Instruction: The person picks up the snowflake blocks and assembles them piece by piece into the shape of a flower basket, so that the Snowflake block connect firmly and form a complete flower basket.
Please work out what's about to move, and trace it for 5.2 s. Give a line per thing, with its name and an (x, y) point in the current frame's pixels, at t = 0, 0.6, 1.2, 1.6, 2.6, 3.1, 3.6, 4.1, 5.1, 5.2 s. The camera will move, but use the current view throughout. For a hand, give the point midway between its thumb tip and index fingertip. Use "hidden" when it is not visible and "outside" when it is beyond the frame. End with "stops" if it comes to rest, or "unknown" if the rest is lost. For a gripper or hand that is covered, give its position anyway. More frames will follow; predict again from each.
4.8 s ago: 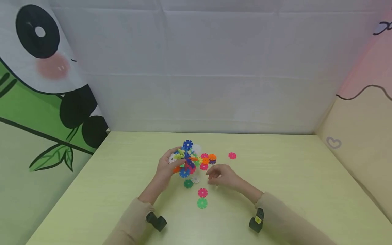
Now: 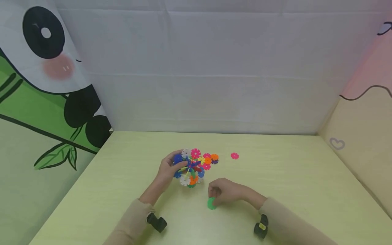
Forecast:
multicolored snowflake block basket: (189, 167) (204, 169) (203, 170) (201, 169) (202, 166) (201, 166) (191, 169) (194, 168) (202, 163) (202, 163)
white snowflake block: (186, 154) (201, 155) (201, 156) (201, 155) (202, 155) (199, 154) (189, 157) (191, 156) (196, 151) (196, 151)
pink snowflake block: (195, 154) (211, 155) (210, 157) (210, 156) (211, 154) (208, 153) (198, 155) (201, 155) (205, 148) (204, 148)
light green snowflake block: (212, 203) (221, 162) (219, 164) (216, 165) (217, 160) (215, 158) (204, 161) (208, 161) (213, 152) (213, 153)
pink snowflake block: (235, 156) (235, 156) (235, 156) (235, 156) (235, 156) (235, 156) (235, 156) (235, 155) (220, 161) (220, 161)
left hand: (180, 156) (195, 157) (195, 158) (192, 155) (199, 157) (196, 157) (185, 160) (188, 159) (194, 155) (194, 155)
right hand: (206, 199) (217, 159) (214, 162) (212, 163) (212, 159) (216, 151) (228, 152) (229, 156) (213, 161) (213, 162)

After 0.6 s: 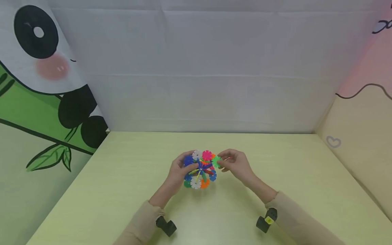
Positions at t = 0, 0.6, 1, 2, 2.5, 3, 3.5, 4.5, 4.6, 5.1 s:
multicolored snowflake block basket: (200, 169) (199, 170) (197, 169) (198, 166) (197, 166) (187, 169) (190, 169) (198, 163) stops
white snowflake block: (197, 155) (197, 156) (197, 155) (198, 155) (195, 155) (184, 157) (187, 156) (192, 151) stops
pink snowflake block: (207, 155) (206, 157) (207, 156) (207, 154) (204, 153) (194, 155) (197, 155) (201, 148) stops
light green snowflake block: (217, 162) (215, 164) (212, 165) (213, 160) (211, 158) (200, 161) (204, 161) (209, 152) stops
pink snowflake block: (231, 154) (231, 154) (231, 154) (231, 154) (231, 154) (231, 154) (232, 155) (215, 161) stops
left hand: (191, 157) (191, 158) (188, 155) (194, 158) (191, 157) (180, 160) (184, 160) (190, 155) stops
right hand: (213, 160) (210, 162) (208, 163) (208, 159) (212, 151) (225, 152) (226, 156) (209, 162) stops

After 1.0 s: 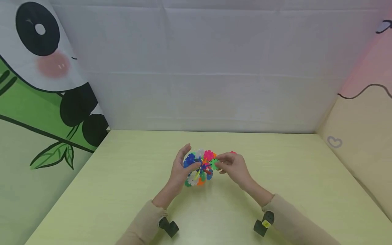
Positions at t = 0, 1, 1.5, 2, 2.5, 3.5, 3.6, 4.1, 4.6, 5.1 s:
multicolored snowflake block basket: (199, 168) (200, 165) (199, 165) (189, 168) (192, 168) (200, 162) (200, 162) (200, 163) (201, 164) (207, 162)
white snowflake block: (200, 154) (200, 154) (197, 154) (187, 156) (190, 155) (194, 150) (194, 151) (193, 151) (195, 154) (201, 152)
pink snowflake block: (209, 155) (209, 153) (207, 152) (196, 154) (199, 154) (203, 147) (202, 147) (202, 147) (204, 150) (208, 148)
light green snowflake block: (214, 164) (216, 159) (213, 157) (203, 160) (206, 160) (212, 152) (212, 152) (211, 152) (212, 154) (217, 150)
pink snowflake block: (233, 153) (233, 153) (233, 153) (233, 153) (234, 154) (218, 161) (218, 160) (215, 161) (216, 164) (221, 160)
left hand: (190, 154) (197, 157) (194, 156) (183, 159) (186, 159) (193, 154) (192, 154) (192, 155) (194, 157) (197, 156)
right hand: (210, 162) (211, 158) (214, 150) (227, 151) (227, 155) (211, 161) (211, 161) (210, 161) (210, 162) (215, 159)

